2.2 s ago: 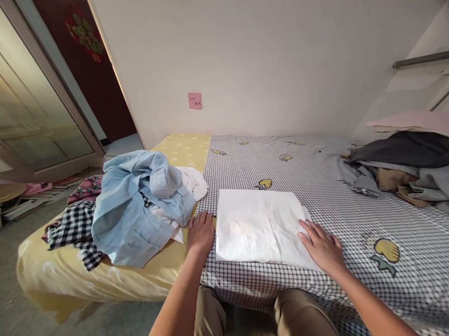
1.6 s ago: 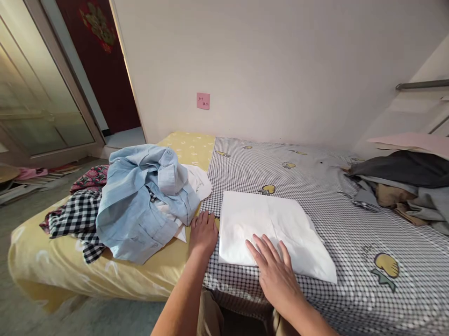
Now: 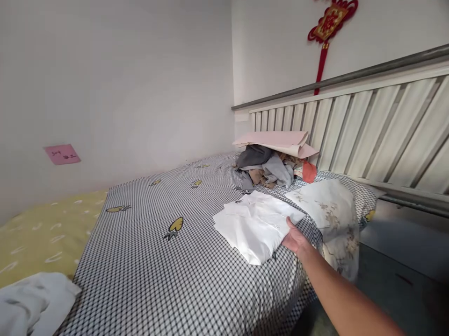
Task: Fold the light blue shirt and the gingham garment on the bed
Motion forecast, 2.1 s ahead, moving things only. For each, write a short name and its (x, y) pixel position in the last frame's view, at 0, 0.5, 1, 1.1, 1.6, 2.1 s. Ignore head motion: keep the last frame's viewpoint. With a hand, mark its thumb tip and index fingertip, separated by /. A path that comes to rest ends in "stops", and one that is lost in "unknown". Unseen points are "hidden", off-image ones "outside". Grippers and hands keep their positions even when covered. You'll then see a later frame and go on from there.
right hand: (284, 215)/(274, 215) (276, 234)/(267, 233) (247, 247)/(245, 240) (243, 256)/(241, 251) (225, 231)/(221, 229) (222, 215)/(223, 216)

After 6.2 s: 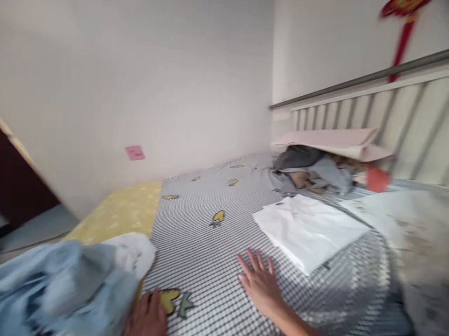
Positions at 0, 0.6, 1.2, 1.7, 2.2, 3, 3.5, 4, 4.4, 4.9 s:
light blue shirt: (63, 291) (63, 291) (63, 291) (63, 291) (63, 291) outside outside outside outside outside
left hand: (155, 312)/(159, 292) (161, 316)/(160, 298) (161, 320)/(159, 300) (159, 325)/(159, 303) (116, 318)/(116, 303) outside unknown

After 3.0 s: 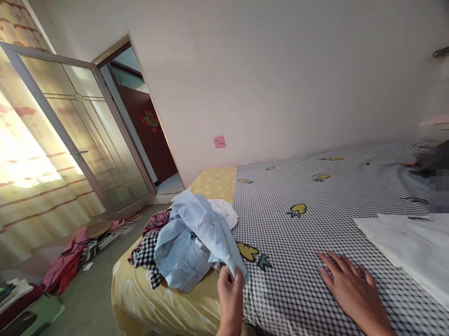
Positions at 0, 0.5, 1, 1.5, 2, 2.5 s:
light blue shirt: (196, 239) (238, 271) (293, 314) (289, 308) stops

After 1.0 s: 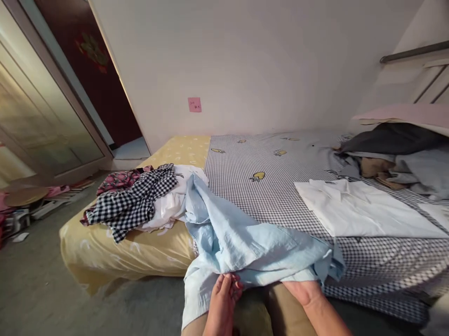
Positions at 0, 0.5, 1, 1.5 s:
left hand: (229, 270)/(232, 278) (253, 290)/(252, 257) (242, 270)/(248, 257) (247, 288)/(254, 260)

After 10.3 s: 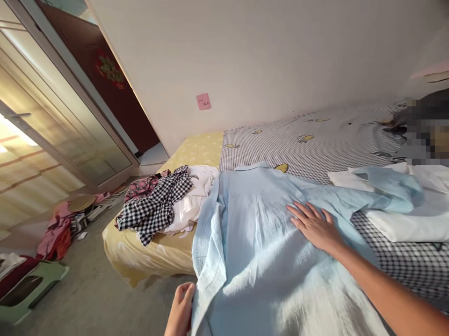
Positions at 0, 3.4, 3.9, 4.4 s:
light blue shirt: (277, 247) (278, 219) (259, 207) (265, 210)
left hand: (194, 278)/(193, 284) (238, 182)/(236, 182) (225, 147)/(224, 151) (236, 176)/(233, 172)
right hand: (293, 218)/(287, 207) (313, 161)/(322, 157) (323, 142)/(330, 139) (298, 169)/(299, 156)

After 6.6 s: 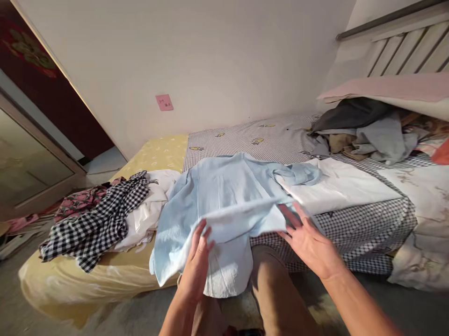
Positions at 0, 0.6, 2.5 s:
left hand: (206, 234)/(205, 221) (207, 290)/(218, 257) unknown
right hand: (301, 215)/(288, 209) (294, 227)/(306, 208) (274, 212)/(271, 219)

